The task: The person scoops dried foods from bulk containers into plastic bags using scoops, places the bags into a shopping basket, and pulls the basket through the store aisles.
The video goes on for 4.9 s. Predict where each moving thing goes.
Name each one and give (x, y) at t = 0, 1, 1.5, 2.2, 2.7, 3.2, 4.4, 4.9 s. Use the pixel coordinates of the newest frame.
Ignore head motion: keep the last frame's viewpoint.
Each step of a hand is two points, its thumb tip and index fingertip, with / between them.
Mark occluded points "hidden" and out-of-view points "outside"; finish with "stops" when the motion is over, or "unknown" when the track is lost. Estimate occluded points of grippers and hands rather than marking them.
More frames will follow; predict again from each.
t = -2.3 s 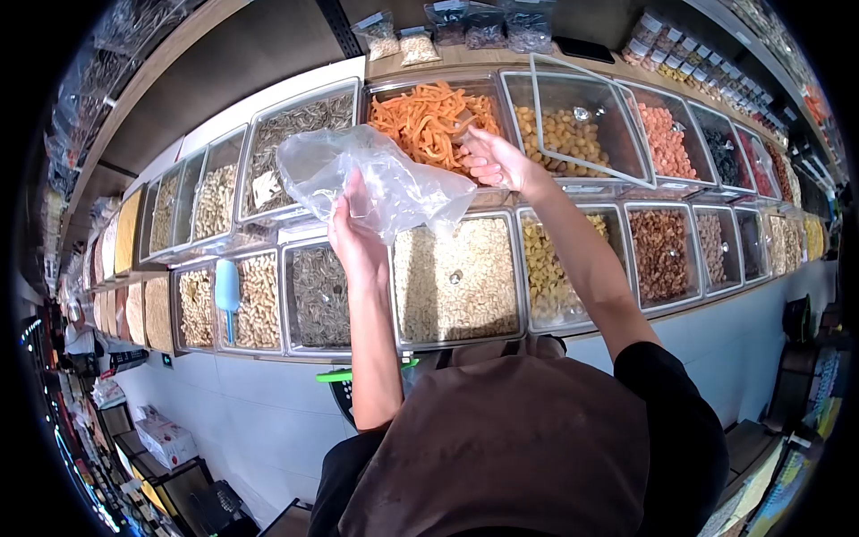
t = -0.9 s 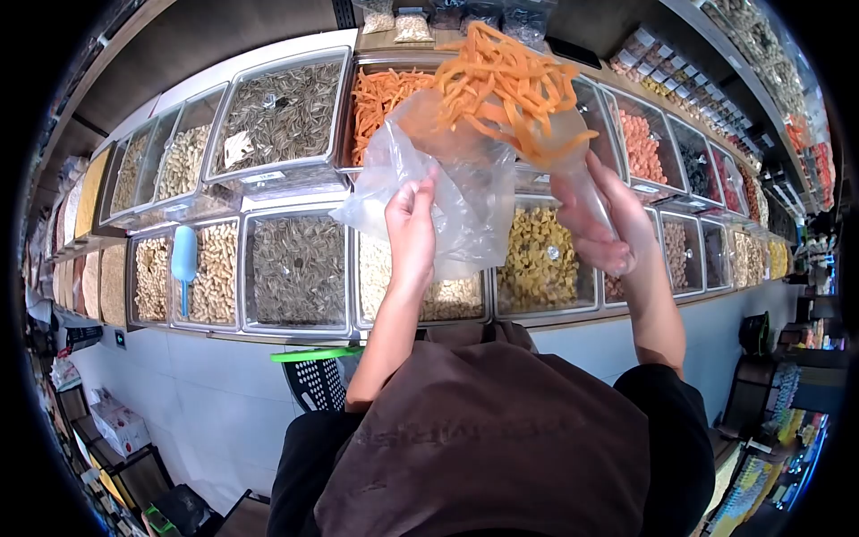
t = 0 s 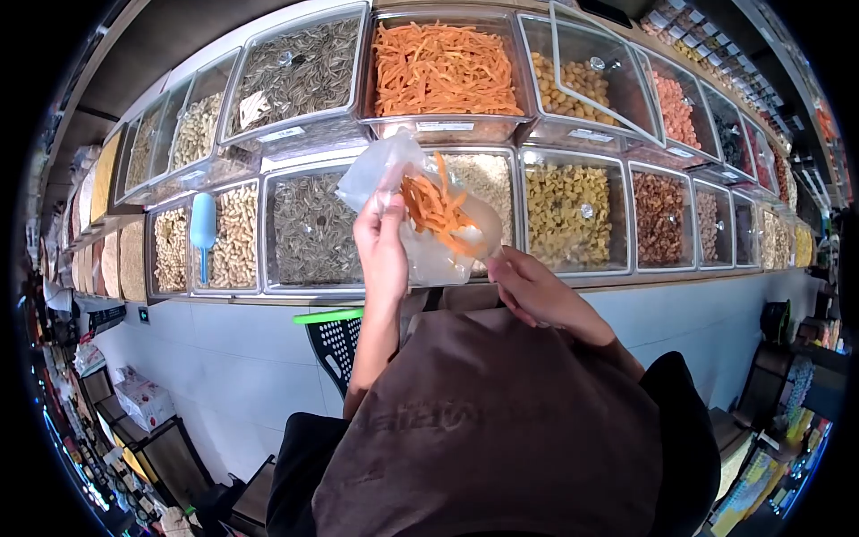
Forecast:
clear plastic bag: (403, 208) (351, 230) (351, 231) (350, 232) (354, 245) (413, 234) (407, 260) (397, 194)
translucent plastic scoop: (467, 228) (384, 223) (379, 220) (409, 173) (440, 90) (542, 202) (525, 236) (525, 172)
left hand: (400, 198)/(407, 182) (297, 236)/(312, 198) (306, 237)/(316, 204) (299, 248)/(309, 211) (281, 274)/(286, 238) (357, 276)/(367, 289) (379, 286)/(375, 298) (350, 202)/(370, 204)
right hand: (490, 262)/(497, 282) (409, 265)/(409, 250) (408, 250)/(413, 231) (398, 229)/(407, 219) (418, 174)/(430, 167) (543, 254)/(547, 259) (522, 274)/(522, 281) (500, 219)/(502, 223)

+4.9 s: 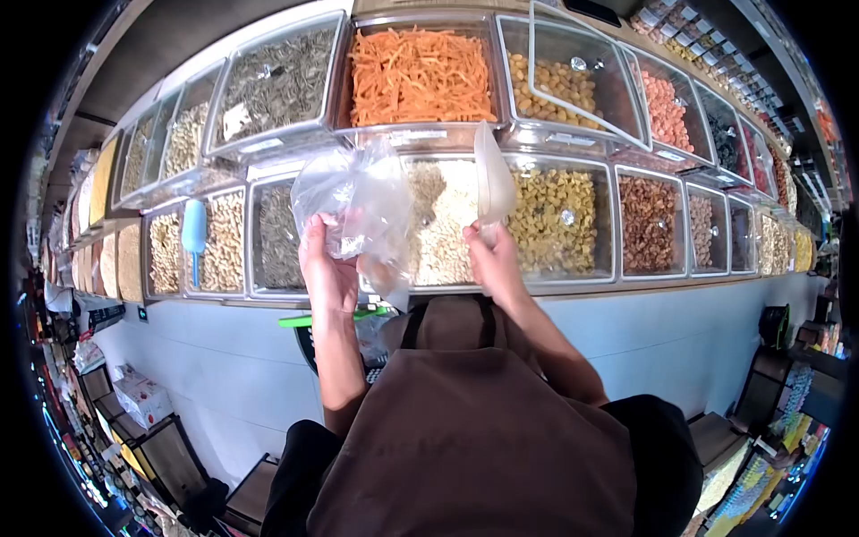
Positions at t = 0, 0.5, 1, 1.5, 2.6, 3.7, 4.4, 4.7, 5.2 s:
clear plastic bag: (357, 208) (403, 126) (402, 126) (392, 107) (377, 179) (356, 203) (326, 190) (323, 202) (325, 209)
translucent plastic scoop: (493, 181) (431, 49) (425, 51) (434, 52) (442, 48) (360, 215) (341, 186) (354, 201) (470, 141)
left hand: (312, 218)/(331, 219) (369, 85)/(371, 87) (385, 81)/(401, 78) (397, 56)/(405, 56) (331, 189)/(349, 192) (299, 216)/(306, 180) (276, 210)/(276, 172) (275, 221)/(269, 186) (270, 228)/(245, 201)
right hand: (466, 230)/(470, 233) (445, 67)/(456, 86) (442, 68)/(449, 92) (449, 73)/(443, 92) (463, 57)/(451, 79) (381, 217)/(381, 257) (356, 216)/(364, 201) (383, 236)/(376, 215) (484, 194)/(475, 177)

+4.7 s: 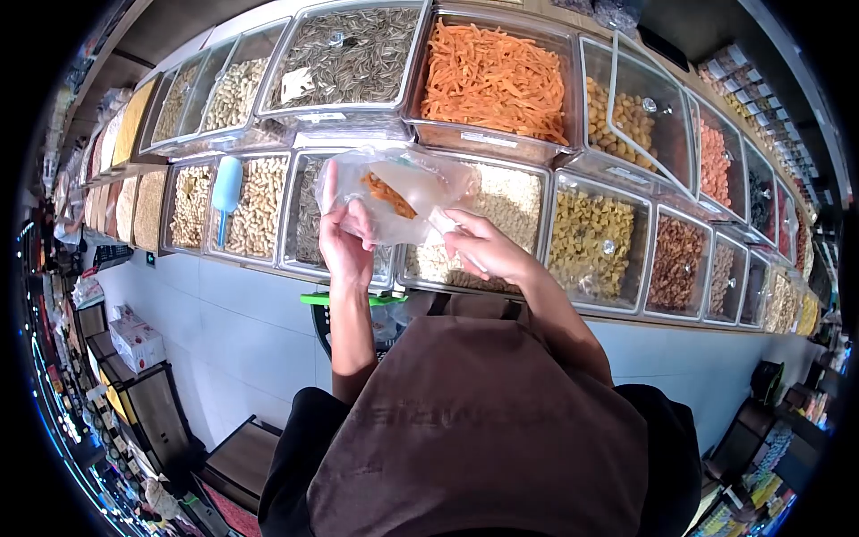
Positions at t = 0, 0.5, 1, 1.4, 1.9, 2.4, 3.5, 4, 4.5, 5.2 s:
clear plastic bag: (396, 195) (388, 197) (397, 201) (429, 168) (455, 135) (410, 135) (413, 115) (408, 118) (416, 115) (420, 120)
translucent plastic scoop: (423, 197) (549, 165) (545, 112) (577, 151) (539, 78) (523, 62) (506, 65) stops
left hand: (343, 205)/(337, 166) (332, 211)/(306, 175) (383, 211)/(389, 213) (409, 161)/(422, 156) (431, 87)/(447, 91) (443, 75)/(442, 77) (465, 73)/(471, 67) (458, 67)/(465, 63) (476, 64)/(480, 62) (487, 86)/(498, 89)
right hand: (450, 240)/(441, 215) (554, 219)/(545, 199) (562, 140)/(565, 151) (601, 159)/(620, 185) (554, 100)/(564, 124) (530, 83)/(532, 111) (522, 87)/(524, 112) (522, 84)/(530, 112) (524, 85)/(513, 104) (533, 88)/(512, 102)

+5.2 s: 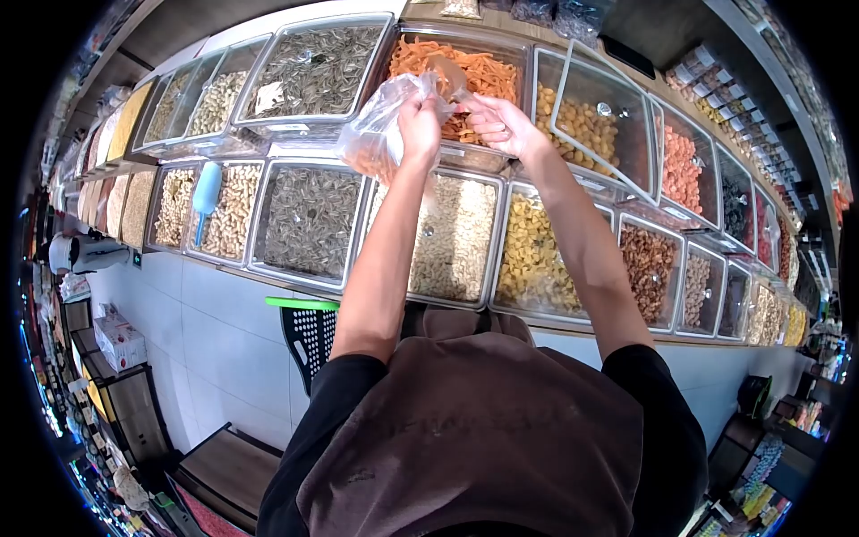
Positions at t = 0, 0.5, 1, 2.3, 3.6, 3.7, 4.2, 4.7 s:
clear plastic bag: (378, 132) (381, 129) (394, 160) (355, 203) (360, 217) (360, 217) (360, 217) (361, 226)
translucent plastic scoop: (450, 78) (467, 68) (492, 91) (378, 207) (513, 263) (513, 270) (539, 227) (393, 163)
left hand: (430, 96)/(441, 99) (426, 103)/(433, 108) (354, 158)/(365, 149) (291, 230)/(306, 198) (478, 216)/(475, 203) (481, 204)/(479, 195) (382, 243)/(377, 239) (317, 234)/(305, 216)
right hand: (476, 97)/(455, 111) (492, 92)/(466, 98) (533, 122)/(504, 137) (389, 224)/(404, 237) (480, 307)/(481, 323) (485, 315)/(489, 328) (524, 277)/(529, 287) (385, 217)/(400, 213)

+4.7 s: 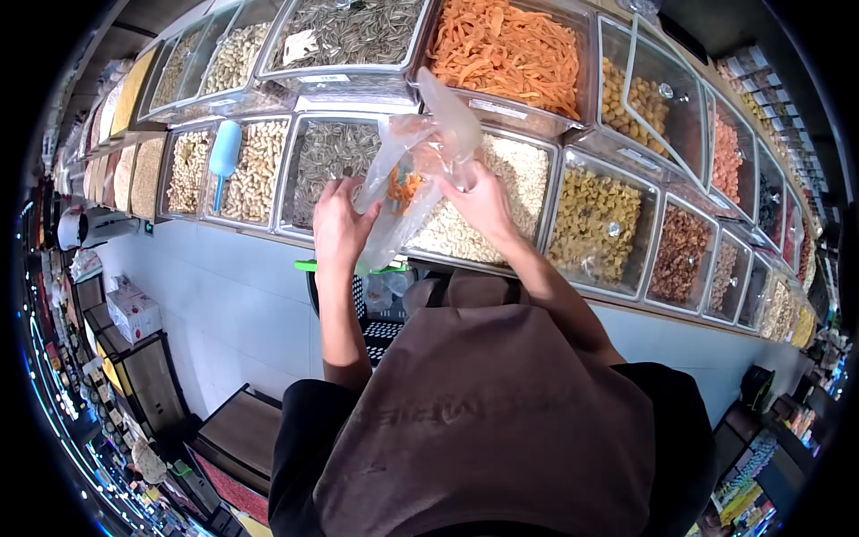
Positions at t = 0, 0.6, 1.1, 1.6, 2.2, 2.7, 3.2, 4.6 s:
clear plastic bag: (405, 185) (405, 170) (429, 192) (414, 196) (419, 226) (427, 185) (441, 162) (507, 119)
translucent plastic scoop: (452, 121) (533, 64) (539, 100) (419, 165) (434, 163) (458, 189) (503, 178) (510, 50)
left hand: (367, 198)/(353, 177) (320, 126)/(322, 148) (369, 223)/(345, 157) (357, 178)/(359, 165) (387, 154)/(394, 157) (357, 137)/(369, 137) (365, 137)/(381, 136) (488, 59)/(483, 54)
right hand: (443, 181)/(457, 176) (475, 138)/(488, 142) (501, 173)/(508, 181) (429, 238)/(442, 215) (419, 261)/(426, 240) (468, 252)/(475, 240) (510, 227)/(527, 235) (530, 67)/(548, 96)

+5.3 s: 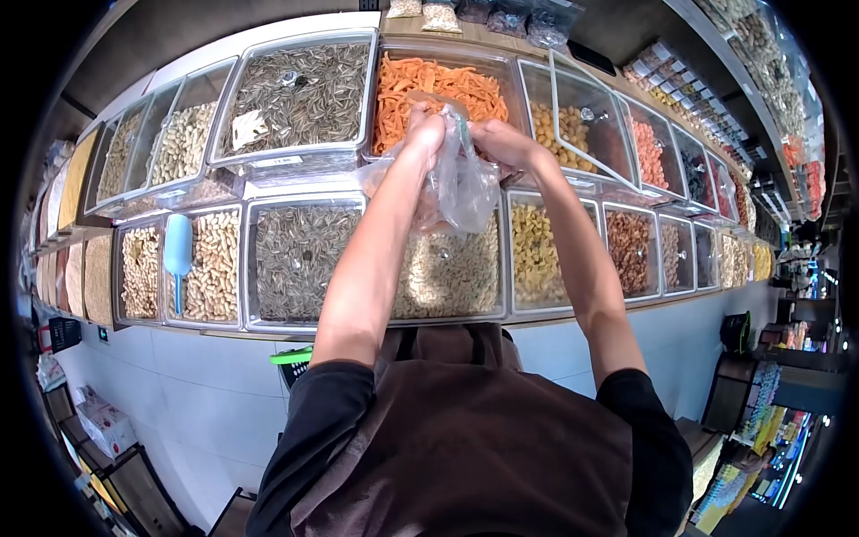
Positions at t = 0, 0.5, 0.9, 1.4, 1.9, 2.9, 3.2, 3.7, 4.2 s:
clear plastic bag: (450, 181) (444, 177) (438, 192) (438, 202) (436, 182) (445, 197) (437, 191) (444, 216) (425, 206)
translucent plastic scoop: (443, 107) (467, 121) (459, 92) (463, 103) (451, 114) (452, 122) (457, 116) (492, 177) (462, 263)
left hand: (444, 119)/(440, 104) (446, 114)/(430, 101) (393, 143)/(396, 136) (411, 151)/(401, 159) (398, 117)/(406, 116) (438, 128)/(442, 140) (389, 136)/(392, 145) (439, 175)/(401, 162) (405, 216)/(413, 217)
right hand: (468, 124)/(476, 154) (475, 117)/(484, 144) (491, 109)/(486, 135) (483, 117)/(497, 146) (464, 134)/(483, 154) (476, 136)/(471, 161) (489, 124)/(478, 152) (540, 201)/(522, 244) (513, 278)/(509, 319)

